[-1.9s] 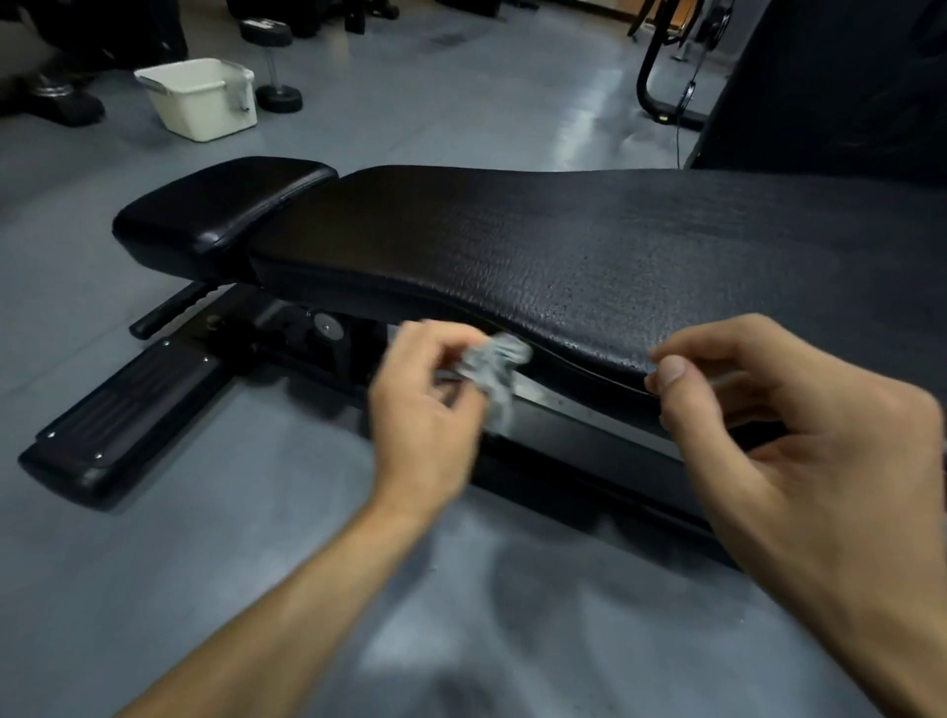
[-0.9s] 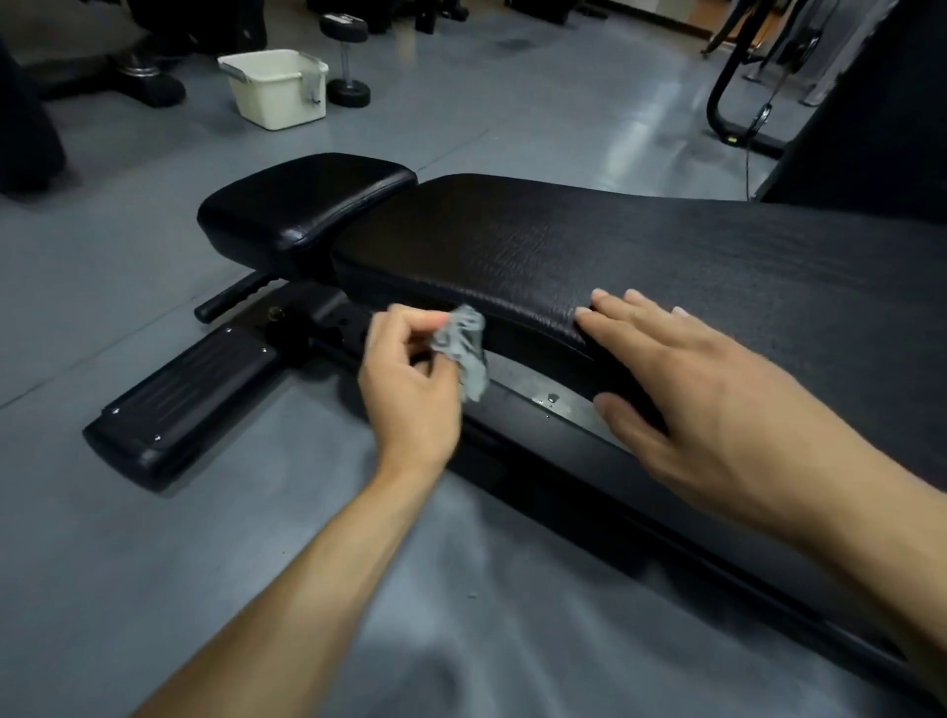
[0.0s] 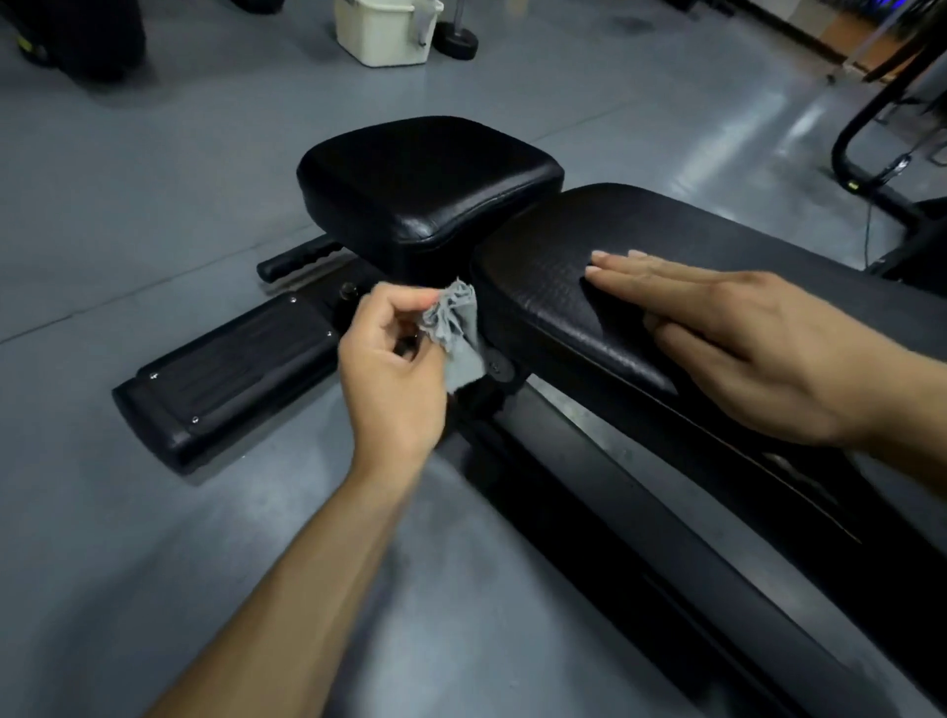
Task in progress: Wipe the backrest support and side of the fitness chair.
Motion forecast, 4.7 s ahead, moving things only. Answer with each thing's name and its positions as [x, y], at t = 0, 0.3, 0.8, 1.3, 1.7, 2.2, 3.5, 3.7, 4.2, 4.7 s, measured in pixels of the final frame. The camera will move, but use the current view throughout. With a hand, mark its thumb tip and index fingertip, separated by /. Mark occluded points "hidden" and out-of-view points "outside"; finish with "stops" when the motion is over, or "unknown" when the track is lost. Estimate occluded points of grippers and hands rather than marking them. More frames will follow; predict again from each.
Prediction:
small grey cloth: [454, 329] [467, 343] [408, 279] [458, 221] [481, 203] [508, 188] [621, 148] [597, 115] [597, 166] [558, 198]
left hand: [444, 341]/[452, 304] [451, 345]/[468, 313] [409, 289]/[394, 266] [452, 229]/[444, 228] [467, 219]/[472, 203] [491, 209]/[489, 209] [600, 146]/[605, 150] [587, 109]/[592, 113] [586, 144]/[598, 171] [525, 175]/[520, 221]
right hand: [656, 328]/[589, 279] [640, 307]/[566, 254] [627, 299]/[561, 256] [626, 301]/[562, 257] [627, 300]/[563, 257] [631, 298]/[561, 251] [642, 174]/[624, 189] [634, 195]/[623, 195] stops

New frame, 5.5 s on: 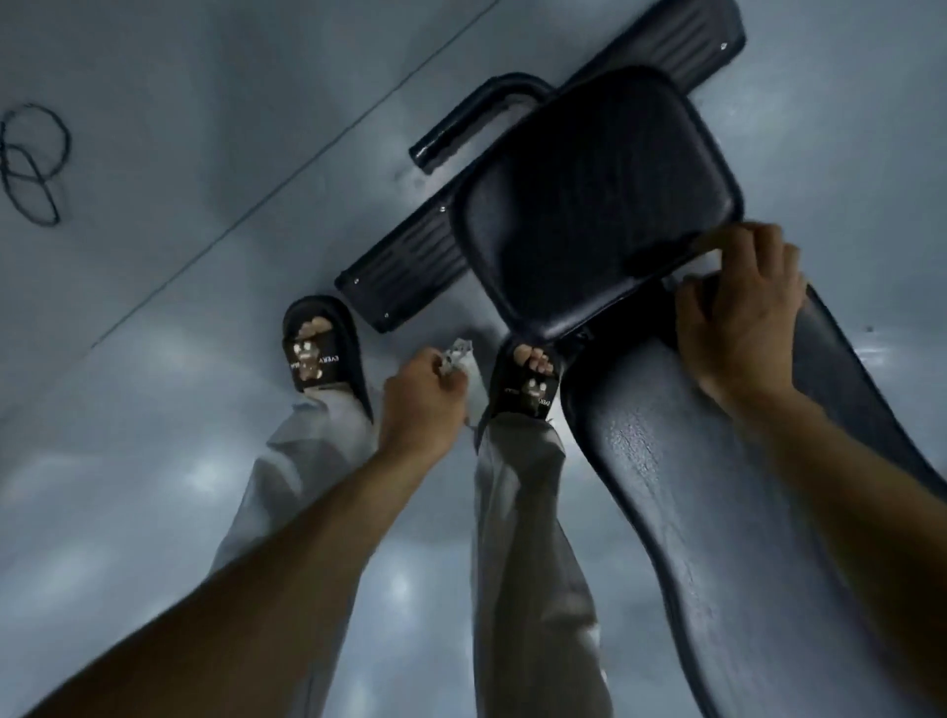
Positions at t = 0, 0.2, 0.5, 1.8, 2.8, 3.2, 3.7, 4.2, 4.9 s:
small grey cloth: [463, 367] [492, 339] [450, 247] [601, 56] [764, 168] [798, 243] [846, 304] [848, 319] [877, 343]
left hand: [465, 367]/[457, 382] [513, 344]/[509, 357] [444, 258]/[449, 259] [592, 63]/[588, 68] [762, 160]/[754, 158] [801, 236]/[793, 238] [851, 304]/[845, 305] [851, 314]/[840, 317] [886, 343]/[874, 343]
right hand: [698, 280]/[704, 247] [621, 221]/[626, 171] [611, 223]/[624, 159] [601, 237]/[625, 164] [784, 386]/[790, 324] [848, 458]/[870, 401] [832, 460]/[865, 402] [832, 460]/[862, 402] [824, 460]/[861, 398]

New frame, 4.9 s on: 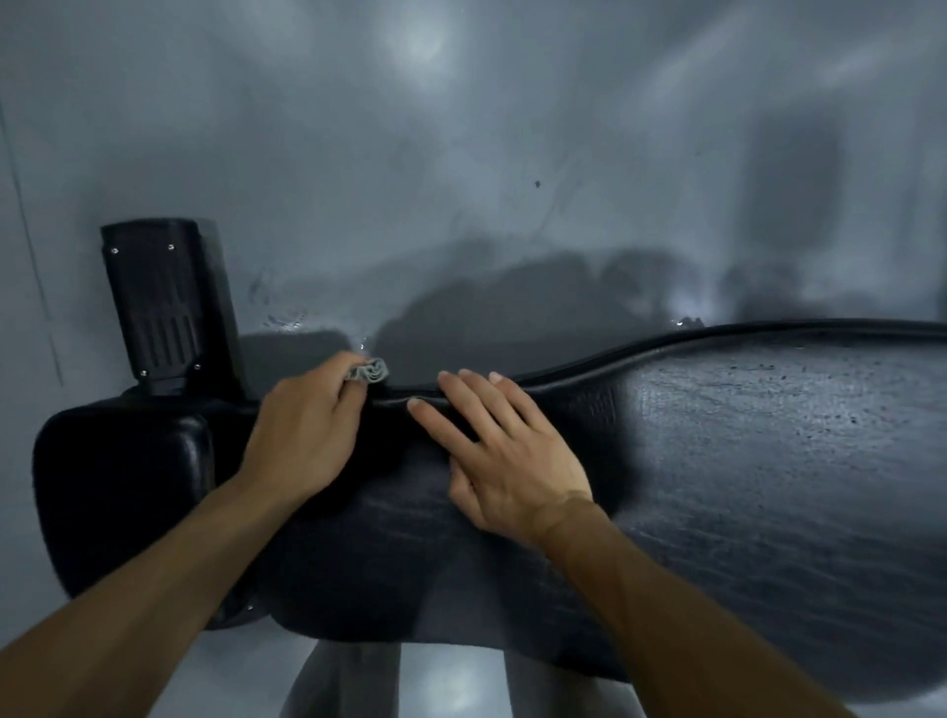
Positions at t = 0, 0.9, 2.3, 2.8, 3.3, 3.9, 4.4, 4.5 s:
small grey cloth: [368, 372] [590, 355] outside outside outside outside outside outside
left hand: [361, 375]/[378, 362] [590, 357]/[593, 344] outside outside outside outside outside outside
right hand: [461, 463]/[427, 396] [939, 412]/[918, 372] outside outside outside outside outside outside

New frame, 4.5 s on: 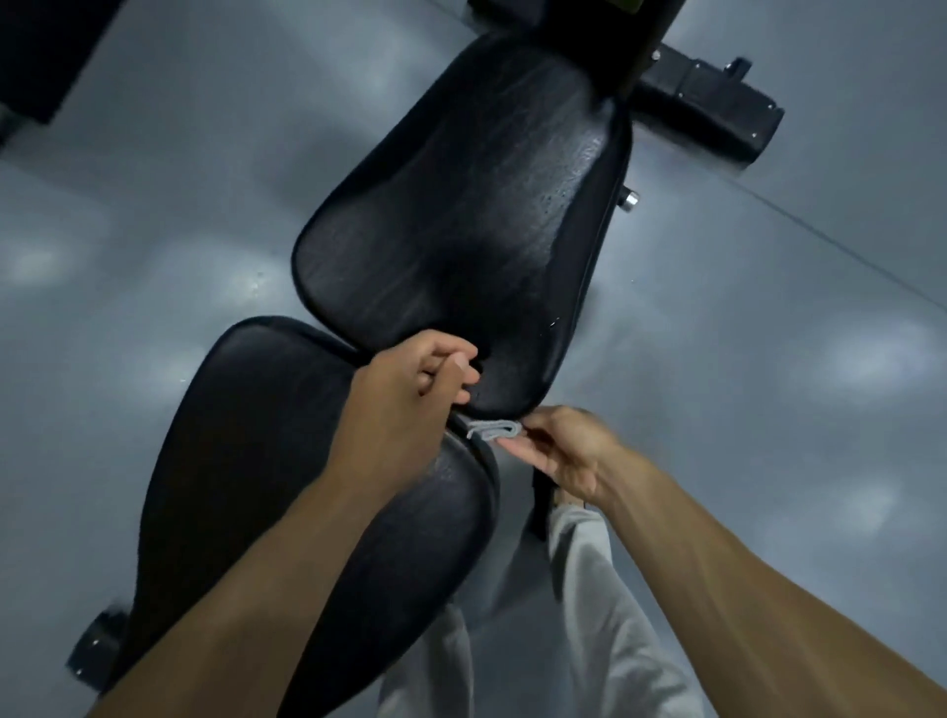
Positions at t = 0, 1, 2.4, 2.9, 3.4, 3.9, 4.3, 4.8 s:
small grey cloth: [493, 431] [619, 156] hidden hidden hidden [393, 118] [377, 120] [355, 122]
left hand: [456, 355]/[475, 353] [513, 198]/[488, 256] [504, 193]/[465, 253] [393, 219]/[363, 284] [367, 214]/[358, 284] [365, 215]/[357, 283] [363, 225]/[350, 285] [378, 219]/[365, 290]
right hand: [518, 429]/[500, 424] [641, 99]/[634, 115] [477, 9]/[501, 29] [454, 27]/[480, 28] [412, 58]/[443, 56] [383, 91]/[411, 88] [290, 204]/[305, 194] [341, 150]/[354, 157]

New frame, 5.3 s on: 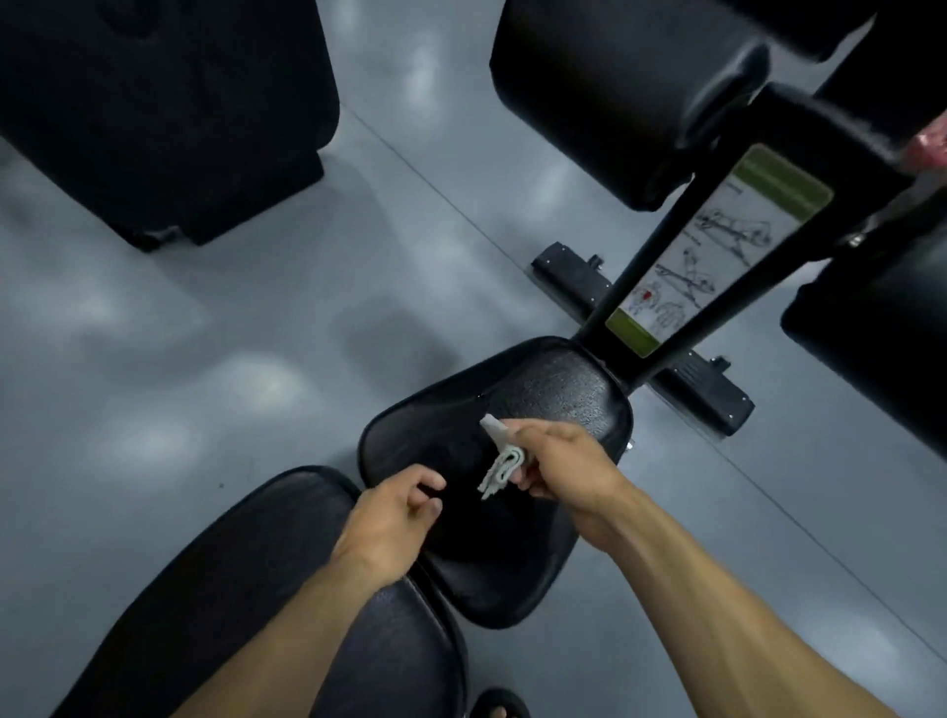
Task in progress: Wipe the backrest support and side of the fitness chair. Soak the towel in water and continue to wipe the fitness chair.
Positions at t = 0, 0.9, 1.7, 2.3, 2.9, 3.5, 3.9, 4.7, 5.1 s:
small grey cloth: [502, 457] [497, 509] [488, 546] [287, 611] outside hidden hidden hidden hidden
left hand: [437, 498]/[447, 490] [471, 518]/[501, 512] [473, 493]/[479, 522] [210, 596]/[219, 567] outside unknown
right hand: [506, 431]/[486, 433] [522, 445]/[488, 459] [525, 533]/[502, 546] [284, 581]/[267, 583] outside unknown

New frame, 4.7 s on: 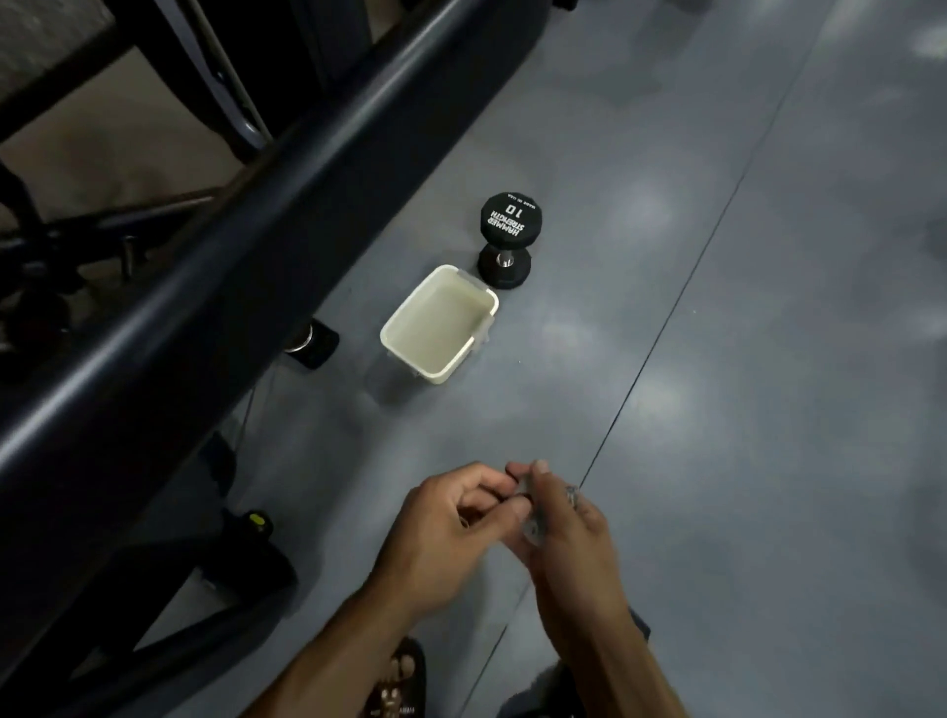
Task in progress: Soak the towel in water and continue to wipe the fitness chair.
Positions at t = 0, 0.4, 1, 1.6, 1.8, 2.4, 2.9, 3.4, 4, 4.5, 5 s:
small grey cloth: [534, 508] hidden hidden hidden hidden hidden [431, 252] [422, 248] [404, 247] hidden hidden
left hand: [524, 502]/[523, 497] [512, 321]/[512, 317] [435, 256]/[424, 261] [386, 264]/[394, 269] [384, 271]/[389, 274] [389, 277]/[395, 280] [394, 274]/[401, 277] [394, 276]/[400, 276] [401, 246]/[399, 246] [383, 287]/[375, 282] [375, 290]/[373, 281]
right hand: [536, 466]/[501, 477] [507, 298]/[490, 288] [413, 231]/[417, 242] [393, 239]/[407, 240] [396, 240]/[408, 239] [402, 237]/[412, 235] [404, 246]/[403, 252] [385, 243]/[395, 242] [370, 254]/[376, 267] [358, 220]/[386, 221] [387, 234]/[396, 230]

